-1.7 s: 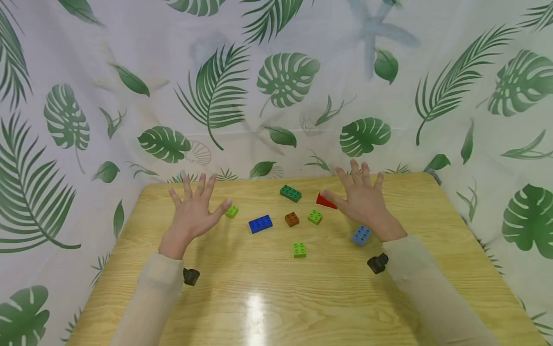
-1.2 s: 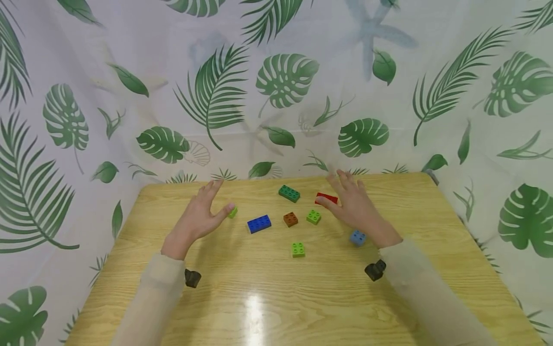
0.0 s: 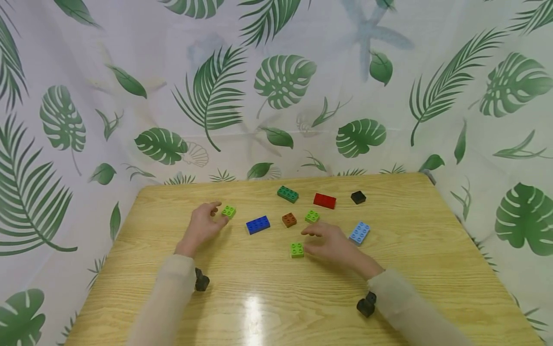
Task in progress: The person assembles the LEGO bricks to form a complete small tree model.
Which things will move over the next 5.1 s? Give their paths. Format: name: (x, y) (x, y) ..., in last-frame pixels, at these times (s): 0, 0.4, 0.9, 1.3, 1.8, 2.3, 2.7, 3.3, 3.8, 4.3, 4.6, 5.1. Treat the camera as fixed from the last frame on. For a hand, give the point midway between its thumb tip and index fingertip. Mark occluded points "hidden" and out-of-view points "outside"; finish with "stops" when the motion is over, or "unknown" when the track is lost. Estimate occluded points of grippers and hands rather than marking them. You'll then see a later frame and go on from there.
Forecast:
lime green square brick: (229, 211) (229, 211) (229, 211) (228, 211) (231, 211) (248, 217) (269, 227) (285, 237) (295, 243) stops
left hand: (237, 207) (239, 209) (241, 210) (241, 210) (244, 210) (260, 215) (277, 224) (293, 233) (300, 238) (303, 241) stops

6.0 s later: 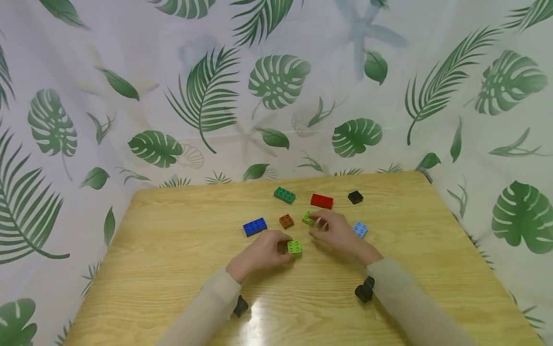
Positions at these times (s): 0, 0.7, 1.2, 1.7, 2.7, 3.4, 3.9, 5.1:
lime green square brick: (308, 218) (310, 218) (309, 218) (307, 219) (295, 244) stops
left hand: (301, 242) (300, 243) (300, 243) (300, 243) (300, 244) (300, 245) (289, 230) (268, 223)
right hand: (314, 220) (315, 213) (315, 214) (313, 216) (302, 238) stops

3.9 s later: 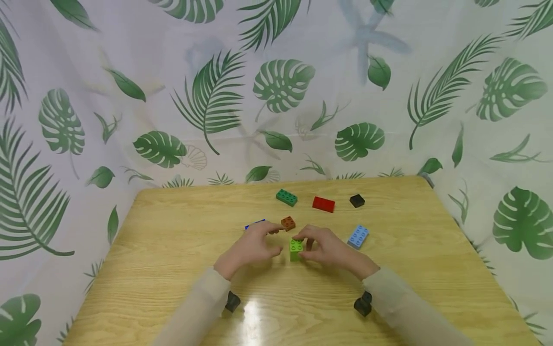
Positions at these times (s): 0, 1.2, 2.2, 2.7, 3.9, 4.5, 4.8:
dark blue rectangular brick: (254, 224) (256, 228) (279, 239) (283, 242) stops
left hand: (291, 232) (270, 224) (289, 234) (293, 238) stops

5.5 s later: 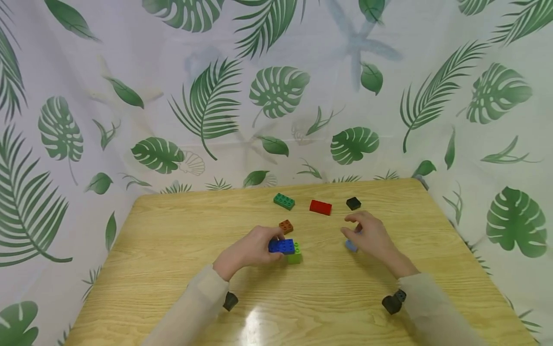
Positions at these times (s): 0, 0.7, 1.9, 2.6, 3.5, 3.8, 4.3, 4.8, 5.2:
light blue rectangular brick: (351, 245) (355, 240) (349, 238) (328, 238) (308, 244) stops
right hand: (346, 221) (354, 226) (346, 229) (324, 232) (306, 240) (305, 239) (305, 239) (305, 239) (320, 214)

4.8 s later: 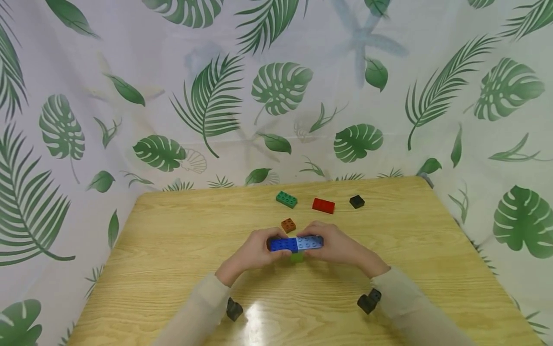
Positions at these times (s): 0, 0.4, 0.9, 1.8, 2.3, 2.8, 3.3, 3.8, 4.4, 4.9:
red rectangular brick: (323, 206) (323, 206) (323, 205) (322, 205) (317, 205) (310, 213) (298, 225) (293, 237) (291, 242) (291, 242)
right hand: (307, 238) (323, 213) (332, 204) (332, 202) (329, 204) (321, 210) (312, 221) (307, 232) (304, 236) (305, 237)

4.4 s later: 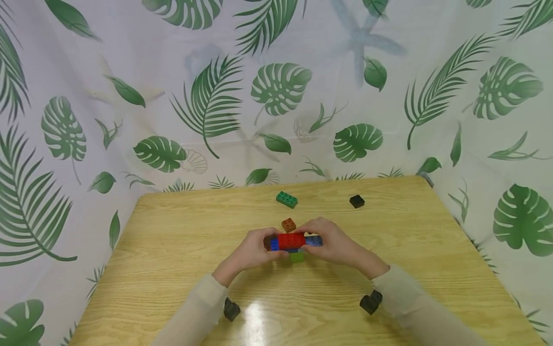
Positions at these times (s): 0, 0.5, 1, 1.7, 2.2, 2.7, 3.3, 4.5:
dark blue rectangular brick: (276, 244) (275, 245) (284, 251) (284, 252) (284, 251) (284, 251) (275, 242) (274, 243)
right hand: (304, 235) (305, 237) (304, 236) (304, 235) (305, 233) (342, 200) (359, 196) (358, 197)

